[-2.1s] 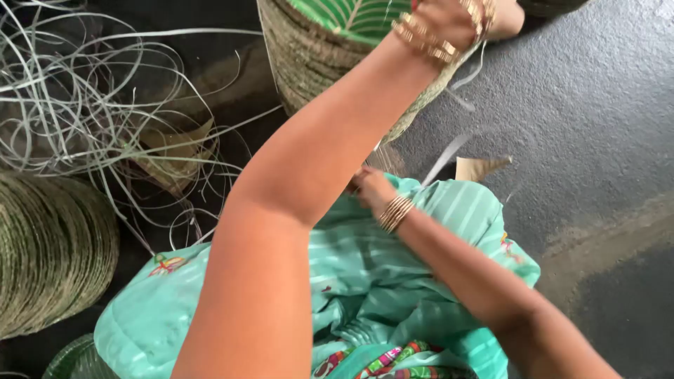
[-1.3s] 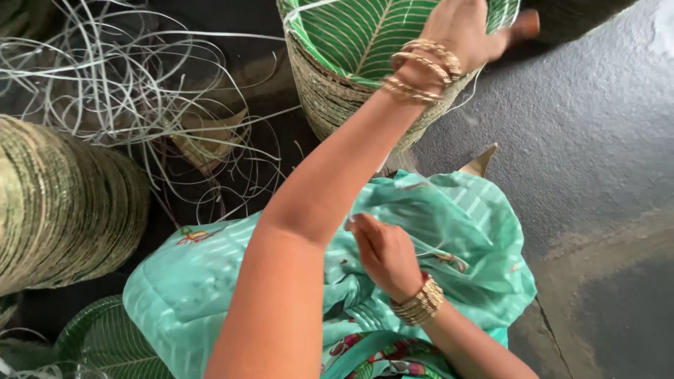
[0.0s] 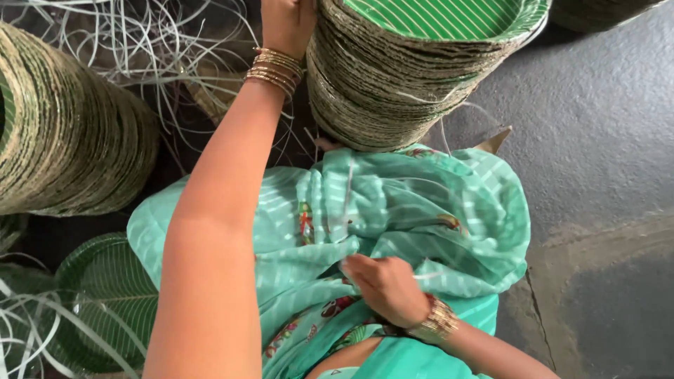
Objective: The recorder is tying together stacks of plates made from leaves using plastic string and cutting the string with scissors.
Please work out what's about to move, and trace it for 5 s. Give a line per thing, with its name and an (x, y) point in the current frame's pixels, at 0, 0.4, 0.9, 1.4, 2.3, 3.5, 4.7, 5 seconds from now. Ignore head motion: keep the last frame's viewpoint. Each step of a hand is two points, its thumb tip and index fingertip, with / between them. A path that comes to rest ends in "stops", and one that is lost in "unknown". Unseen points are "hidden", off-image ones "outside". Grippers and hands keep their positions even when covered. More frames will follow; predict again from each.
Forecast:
stack of green leaf plates: (438, 42) (417, 44) (417, 44) (417, 44) (419, 33) (468, 50) (473, 52) (473, 52)
white plastic string: (349, 195) (436, 124) (429, 133) (435, 128) (461, 98) (461, 128) (450, 122) (432, 165)
right hand: (349, 273)/(348, 268) (385, 245)/(381, 244) (468, 194)/(445, 194) outside (458, 17)/(471, 3) (449, 143)/(455, 148) (402, 315)/(399, 309) (450, 350)/(444, 337)

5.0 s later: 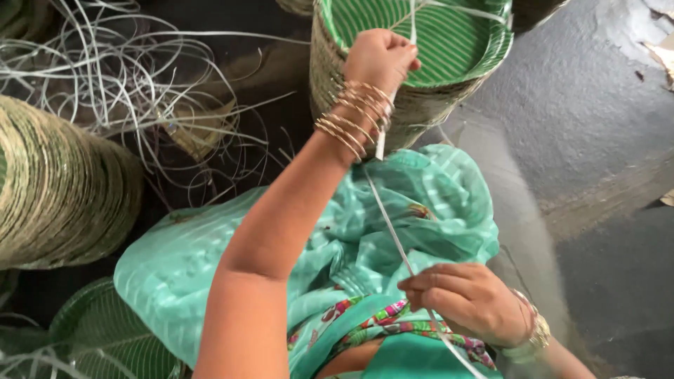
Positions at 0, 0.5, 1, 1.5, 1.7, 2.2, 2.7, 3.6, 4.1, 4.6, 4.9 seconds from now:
white plastic string: (381, 147) (416, 107) (405, 105) (417, 96) (411, 87) (403, 94) (414, 100) (414, 105) (420, 100) (411, 95) (409, 110)
left hand: (413, 48)/(413, 55) (411, 121)/(413, 116) (415, 126)/(411, 122) (410, 118)/(415, 130) (405, 117)/(412, 130) (403, 113)/(414, 123) (401, 112)/(409, 123) (391, 147)/(392, 144) (394, 143)/(394, 140) (401, 158)/(390, 158) (428, 84)/(410, 64)
right hand: (426, 309)/(418, 297) (500, 94)/(502, 105) (371, 35)/(374, 42) (424, 76)/(420, 77) (413, 67)/(397, 60) (407, 79)/(393, 83) (426, 95)/(421, 86) outside/(459, 6) (464, 135)/(466, 129) (396, 148)/(397, 143) (403, 151)/(397, 140)

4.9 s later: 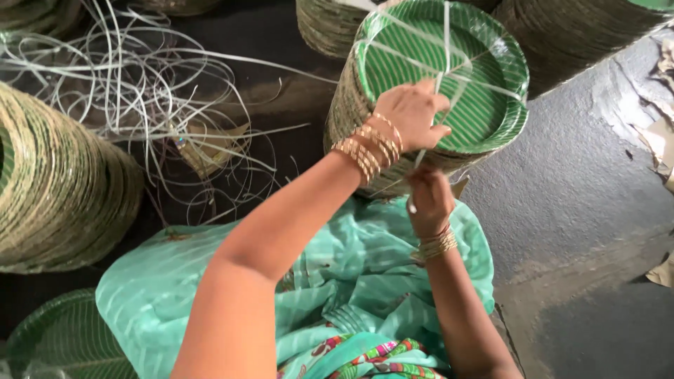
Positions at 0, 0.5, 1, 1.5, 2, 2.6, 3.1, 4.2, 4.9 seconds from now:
stack of green leaf plates: (430, 93) (407, 107) (406, 104) (406, 85) stops
white plastic string: (424, 149) (443, 121) (389, 112) (385, 123) (390, 121) (404, 105) (406, 78) (409, 129) (400, 126)
left hand: (445, 128)/(431, 108) (435, 90)/(440, 83) (387, 73)/(388, 76) (386, 79)/(386, 84) (390, 82)/(391, 87) (397, 91)/(396, 95) (408, 106)/(413, 105) (431, 165)/(439, 156) (324, 168)/(341, 170)
right hand: (412, 186)/(409, 175) (440, 151)/(441, 153) (382, 153)/(387, 156) (375, 176)/(383, 175) (379, 164)/(388, 152) (433, 130)/(430, 144) (393, 158)/(394, 158) (403, 176)/(399, 175) (397, 158)/(397, 157)

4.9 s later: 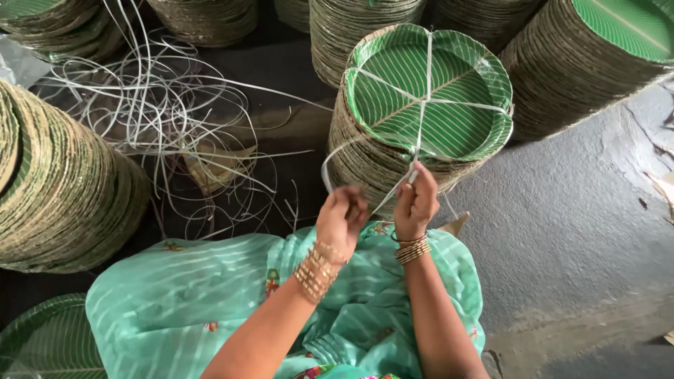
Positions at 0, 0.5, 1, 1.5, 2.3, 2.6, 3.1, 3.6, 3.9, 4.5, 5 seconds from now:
stack of green leaf plates: (418, 116) (418, 116) (418, 116) (418, 116) (418, 116) (418, 116) (418, 116) (417, 126) (410, 125) (406, 135) (398, 130)
white plastic string: (417, 153) (417, 152) (417, 144) (418, 150) (431, 164) (430, 171) (426, 180) (406, 178) (406, 185) (401, 197) (404, 187)
left hand: (342, 188)/(358, 191) (366, 163)/(361, 168) (412, 168)/(400, 169) (409, 173)/(412, 173) (402, 196)/(420, 185) (407, 196)/(422, 187) (406, 200)/(420, 191) (384, 204)/(398, 194) (382, 216)/(395, 203) (377, 222)/(391, 212) (380, 208)/(394, 201)
right hand: (413, 183)/(413, 182) (405, 181)/(404, 181) (408, 185)/(403, 188) (428, 208)/(424, 204) (426, 195)/(432, 163) (433, 182)/(432, 171) (455, 172)/(449, 156) (448, 71)/(455, 65) (441, 76)/(451, 82) (486, 152)/(483, 138) (410, 234)/(404, 211)

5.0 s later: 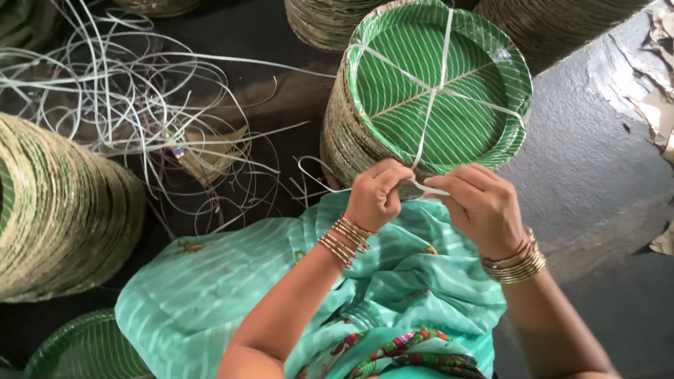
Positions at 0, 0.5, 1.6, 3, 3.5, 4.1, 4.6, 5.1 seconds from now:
stack of green leaf plates: (427, 100) (412, 103) (411, 95) (412, 89) (428, 87) (437, 92) stops
white plastic string: (418, 158) (405, 160) (428, 156) (413, 147) (442, 143) (445, 101) (437, 168) (435, 156)
left hand: (392, 181)/(408, 173) (377, 178)/(383, 169) (413, 192)/(417, 178) (377, 181)/(377, 178) (402, 184)/(401, 181) (462, 141)/(449, 138) (444, 148)/(441, 139) (434, 137)/(434, 133)
right hand: (430, 206)/(424, 183) (430, 198)/(415, 206) (438, 130)/(443, 131) (409, 179)/(405, 187) (427, 173)/(434, 179) (393, 222)/(395, 217) (461, 158)/(461, 164) (435, 202)/(433, 205)

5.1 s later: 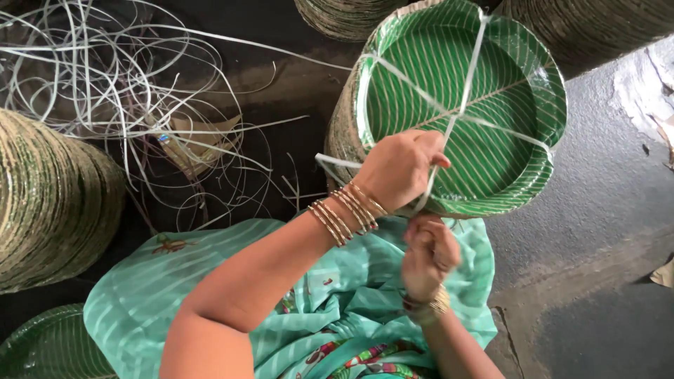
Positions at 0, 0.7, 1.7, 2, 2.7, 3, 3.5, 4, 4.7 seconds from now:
white plastic string: (432, 181) (433, 166) (436, 173) (444, 182) (435, 191) (428, 199) (415, 188) (415, 192) (411, 197)
left hand: (435, 158)/(435, 155) (410, 216)/(422, 203) (416, 203)/(431, 185) (421, 207)/(434, 191) (414, 205)/(425, 186) (410, 199)/(410, 186) (390, 220)/(390, 218) (388, 213)/(390, 214) (372, 218)/(376, 203)
right hand: (425, 233)/(422, 235) (445, 223)/(444, 233) (438, 168)/(435, 159) (454, 201)/(448, 176) (469, 200)/(464, 200) (434, 230)/(437, 242) (445, 177)/(441, 192) (445, 185)/(440, 201) (441, 200)/(439, 215)

